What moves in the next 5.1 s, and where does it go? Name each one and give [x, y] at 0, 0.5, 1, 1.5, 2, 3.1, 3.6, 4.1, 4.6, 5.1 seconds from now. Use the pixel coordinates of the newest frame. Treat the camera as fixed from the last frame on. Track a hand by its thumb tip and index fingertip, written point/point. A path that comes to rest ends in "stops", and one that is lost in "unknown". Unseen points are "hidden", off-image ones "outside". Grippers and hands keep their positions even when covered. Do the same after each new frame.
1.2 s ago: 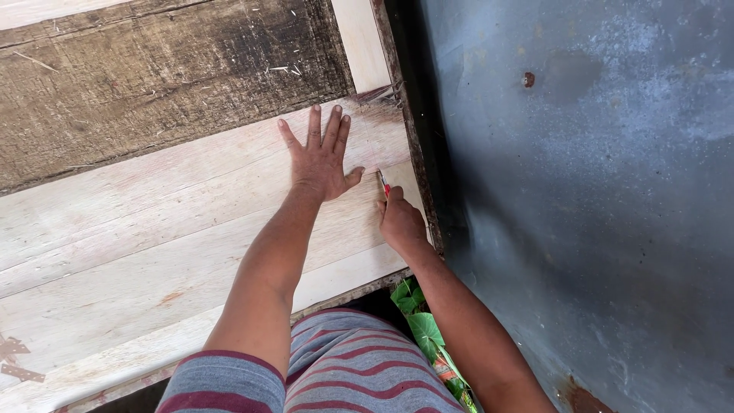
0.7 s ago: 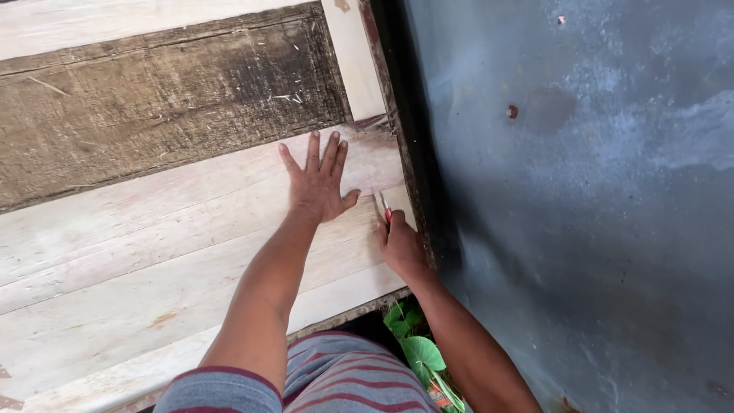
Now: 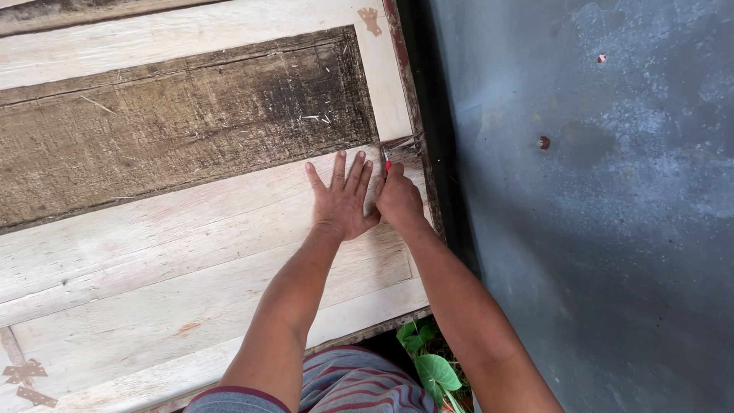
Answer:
red utility knife: [388, 165] [388, 170] [396, 195] [401, 222] [403, 232] [419, 287] [371, 221] [381, 217] [385, 214] [329, 212]
long pale veneer strip with a dark frayed end: [195, 233] [195, 233] [195, 233] [195, 233] [195, 233] [195, 233] [128, 235] [116, 237] [103, 238] [45, 204]
white marker with black cap: hidden hidden hidden hidden hidden [416, 233] [381, 213] [392, 210] [399, 207] [341, 199]
left hand: [375, 212]/[368, 165] [376, 213]/[368, 165] [382, 212]/[369, 165] [382, 213]/[369, 165] [382, 213]/[368, 165] [315, 193]/[288, 152] [231, 183]/[217, 169] [219, 182]/[208, 166] [210, 175]/[203, 166] [151, 149]/[133, 142]
right hand: [378, 179]/[390, 178] [383, 183]/[394, 181] [390, 208]/[400, 207] [398, 234]/[405, 233] [397, 244]/[406, 242] [405, 247]/[417, 246] [366, 201]/[378, 207] [374, 200]/[386, 206] [378, 198]/[394, 205] [318, 190]/[334, 193]

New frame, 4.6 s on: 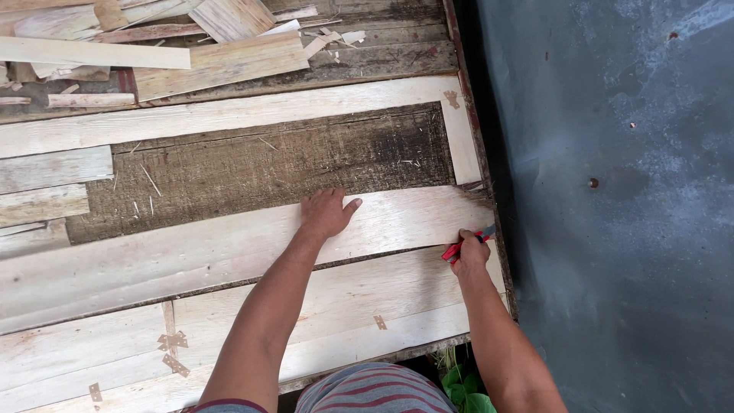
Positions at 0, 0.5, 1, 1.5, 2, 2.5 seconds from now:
red utility knife: [464, 244] [424, 237] [378, 220] [390, 190] [381, 172] [380, 168]
long pale veneer strip with a dark frayed end: [252, 245] [221, 217] [180, 214] [212, 209] [218, 213] [219, 212]
white marker with black cap: [477, 239] [435, 227] [379, 215] hidden hidden hidden
left hand: [358, 198]/[343, 194] [313, 180]/[299, 175] [249, 177]/[232, 154] [372, 180]/[364, 156] stops
right hand: [461, 230]/[471, 238] [418, 219]/[428, 222] [364, 213]/[373, 210] [380, 190]/[388, 193] [374, 180]/[384, 183] [372, 178]/[382, 179]

